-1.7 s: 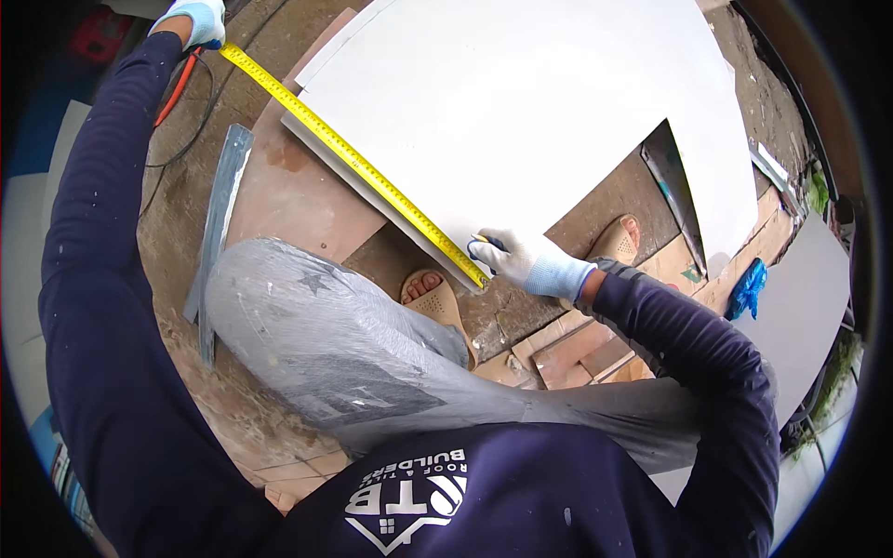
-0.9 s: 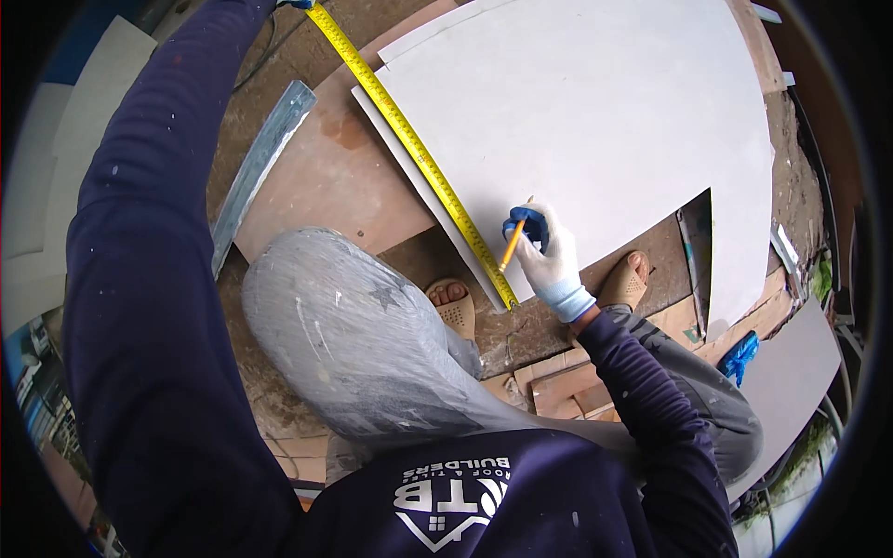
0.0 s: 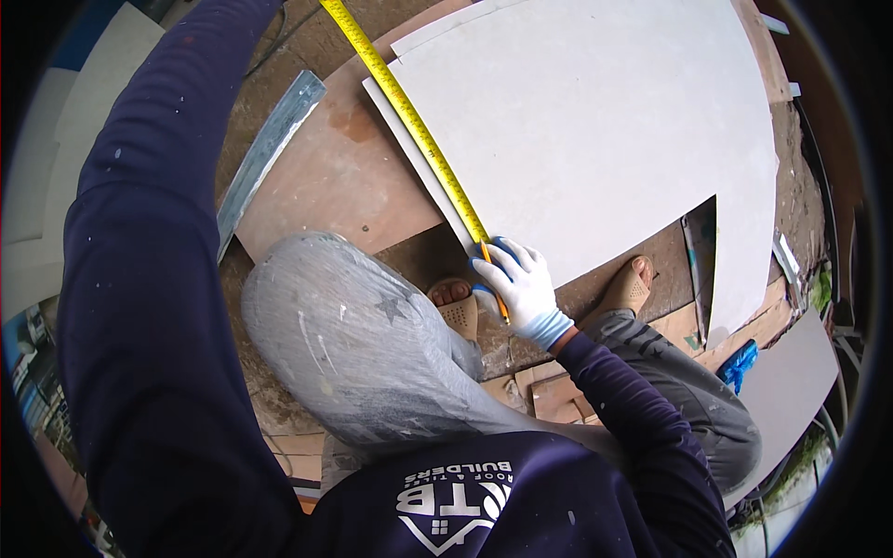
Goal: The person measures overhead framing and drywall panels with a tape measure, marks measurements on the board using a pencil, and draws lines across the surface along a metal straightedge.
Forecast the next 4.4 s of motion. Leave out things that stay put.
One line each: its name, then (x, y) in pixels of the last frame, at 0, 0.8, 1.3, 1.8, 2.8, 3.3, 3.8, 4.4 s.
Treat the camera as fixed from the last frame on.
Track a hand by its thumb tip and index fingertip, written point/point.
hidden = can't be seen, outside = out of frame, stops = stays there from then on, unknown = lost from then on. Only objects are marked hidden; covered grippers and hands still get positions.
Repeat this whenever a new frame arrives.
yellow tape measure with red and black case: (338, 11) (337, 14) (337, 15) (337, 16) (339, 10) (331, 1) (225, 6) (287, 117)
orange pencil: (495, 283) (485, 205) (484, 203) (483, 204) (485, 201) (517, 207) (542, 270) (785, 197)
right hand: (479, 291)/(477, 262) (471, 193)/(476, 180) (468, 190)/(471, 180) (464, 191)/(466, 179) (466, 191)/(468, 179) (496, 195)/(495, 181) (526, 268)/(532, 253) (772, 185)/(777, 167)

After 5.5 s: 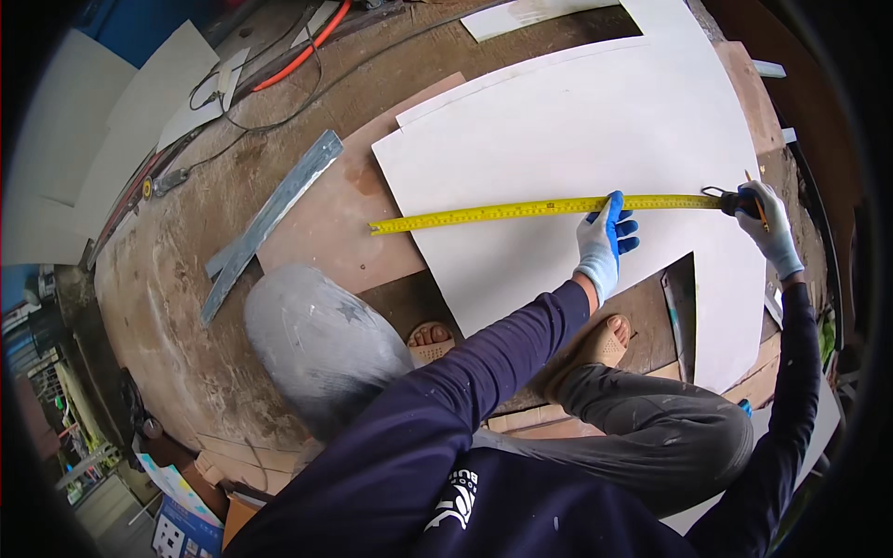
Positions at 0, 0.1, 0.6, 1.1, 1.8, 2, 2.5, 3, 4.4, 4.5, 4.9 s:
yellow tape measure with red and black case: (739, 204) (745, 188) (725, 123) (711, 110) (707, 117) (702, 117) (707, 114) (705, 116) (720, 113) stops
orange pencil: (758, 204) (764, 194) (746, 131) (732, 115) (725, 118) (717, 117) (726, 116) (724, 117) (724, 168) (717, 162) (714, 151)
left hand: (614, 192)/(615, 201) (618, 190)/(621, 199) (599, 141)/(615, 156) (591, 132)/(609, 146) (648, 196)/(642, 158) (641, 197)/(636, 159) (639, 196)/(637, 158) (649, 190)/(645, 153) (660, 189)/(657, 148) stops
right hand: (741, 215)/(742, 193) (752, 199)/(752, 179) (733, 132)/(732, 111) (721, 119)/(720, 98) (714, 125)/(713, 108) (709, 125)/(708, 107) (704, 120)/(717, 99) (698, 119)/(721, 98) (720, 151)/(713, 140) (709, 145)/(703, 141) (704, 137)/(700, 134)

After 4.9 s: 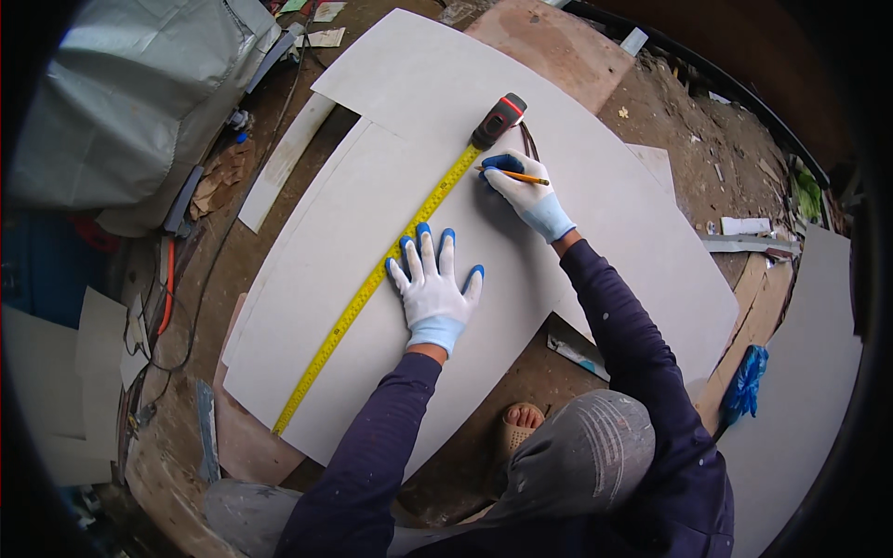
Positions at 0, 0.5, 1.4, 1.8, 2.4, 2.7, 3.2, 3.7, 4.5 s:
yellow tape measure with red and black case: (498, 121) (498, 121) (498, 121) (498, 121) (495, 117) (498, 141) (556, 254) (597, 229) (489, 233)
orange pencil: (515, 176) (507, 172) (506, 171) (554, 160) (512, 114) (520, 128) (607, 234) (642, 202) (608, 90)
left hand: (473, 272)/(444, 232) (472, 273)/(444, 233) (471, 273)/(442, 234) (471, 273)/(442, 233) (445, 261)/(431, 231) (351, 302)/(346, 285) (414, 399)/(414, 395) (494, 362)/(485, 362) (274, 428)/(272, 407)
right hand: (489, 173)/(487, 171) (482, 174)/(481, 171) (480, 173)/(480, 168) (532, 139)/(515, 137) (482, 132)/(504, 87) (493, 141)/(514, 99) (574, 234)/(589, 195) (616, 204)/(618, 173) (580, 99)/(588, 63)

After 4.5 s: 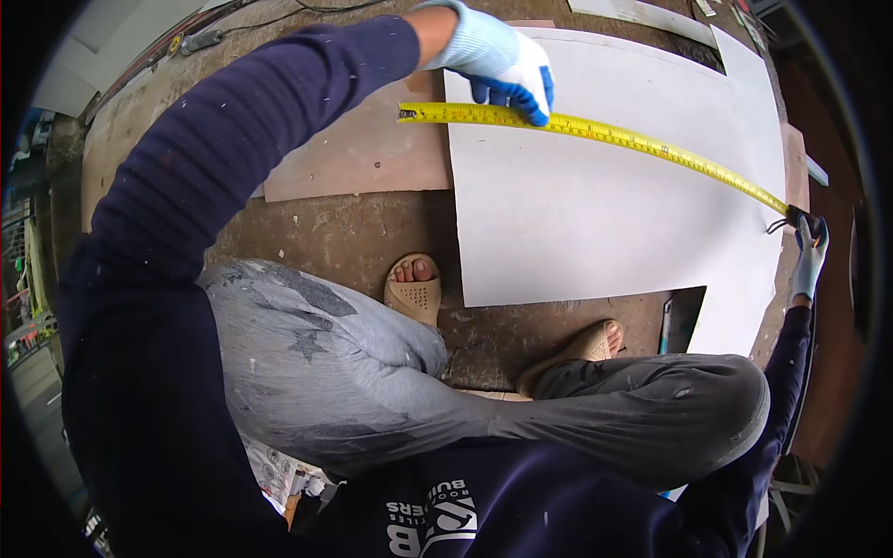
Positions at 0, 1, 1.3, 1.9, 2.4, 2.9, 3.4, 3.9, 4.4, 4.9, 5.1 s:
yellow tape measure with red and black case: (802, 222) (782, 165) (782, 164) (784, 165) (781, 163) (785, 162) (785, 163) (782, 161) (798, 169) (806, 174) (806, 161)
orange pencil: (815, 236) (806, 174) (807, 172) (808, 176) (805, 172) (801, 168) (806, 171) (795, 164) (803, 169) (809, 172) (807, 159)
left hand: (550, 125)/(534, 110) (417, 96)/(421, 99) (419, 108)/(425, 108) (424, 120)/(430, 119) (422, 124)/(429, 123) (406, 127)/(410, 126) (421, 128)/(424, 127) (403, 127)/(408, 126) (413, 126)/(410, 124) (440, 125)/(434, 125) (493, 104)/(486, 115)
right hand: (806, 222)/(817, 216) (787, 160)/(794, 153) (787, 159)/(798, 150) (788, 160)/(799, 152) (784, 158)/(796, 148) (781, 156)/(795, 147) (785, 157)/(798, 146) (773, 152)/(789, 145) (780, 156)/(798, 151) (790, 158)/(806, 156) (785, 146)/(803, 143)

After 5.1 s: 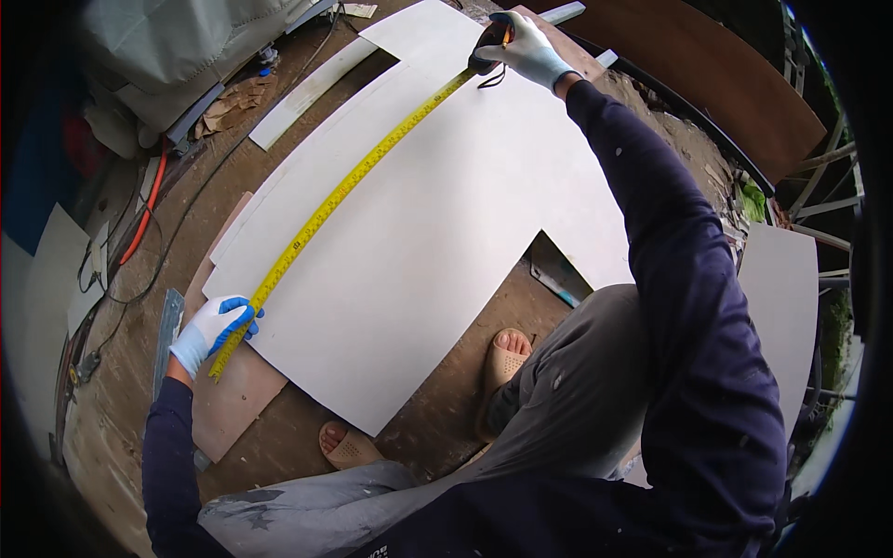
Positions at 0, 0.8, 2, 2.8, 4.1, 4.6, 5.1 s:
yellow tape measure with red and black case: (490, 46) (461, 227) (222, 378) (278, 386) (279, 391) (324, 380) (347, 370)
orange pencil: (507, 35) (497, 223) (483, 247) (491, 260) (516, 282) (487, 282) (501, 291)
large white notched panel: (423, 202) (423, 202) (423, 202) (423, 202) (456, 200) (432, 193) (437, 192)
left hand: (251, 310)/(259, 315) (398, 231)/(399, 227) (229, 333)/(243, 351) (295, 346)/(305, 360) (288, 350)/(296, 367) (348, 338)/(351, 359) (372, 330)/(373, 354)
right hand: (477, 55)/(493, 28) (459, 222)/(483, 221) (460, 239)/(450, 241) (476, 243)/(468, 237) (503, 271)/(503, 264) (467, 272)/(467, 269) (487, 275)/(477, 277)

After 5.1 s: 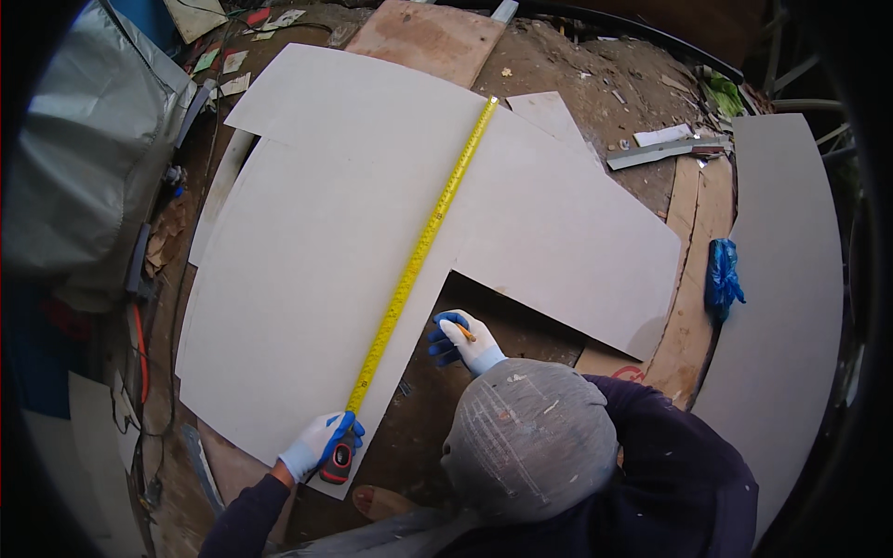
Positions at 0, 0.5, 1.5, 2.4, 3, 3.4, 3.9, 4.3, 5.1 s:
yellow tape measure with red and black case: (339, 456) (358, 460) (373, 457) (369, 445) (361, 451) (296, 427) (335, 260) (389, 201) (410, 175)
orange pencil: (463, 331) (476, 341) (482, 334) (506, 305) (489, 309) (480, 341) (493, 391) (538, 402) (541, 405)
left hand: (348, 416)/(359, 434) (368, 418)/(378, 437) (379, 420)/(387, 433) (378, 414)/(384, 431) (371, 416)/(376, 426) (318, 381)/(326, 398) (401, 247)/(369, 265) (443, 204)/(412, 209) (453, 165)/(428, 159)
right hand: (442, 322)/(436, 323) (455, 330)/(448, 332) (460, 321)/(451, 321) (481, 288)/(470, 281) (470, 296)/(468, 283) (457, 338)/(453, 317) (476, 396)/(472, 381) (523, 398)/(522, 382) (523, 397)/(524, 381)

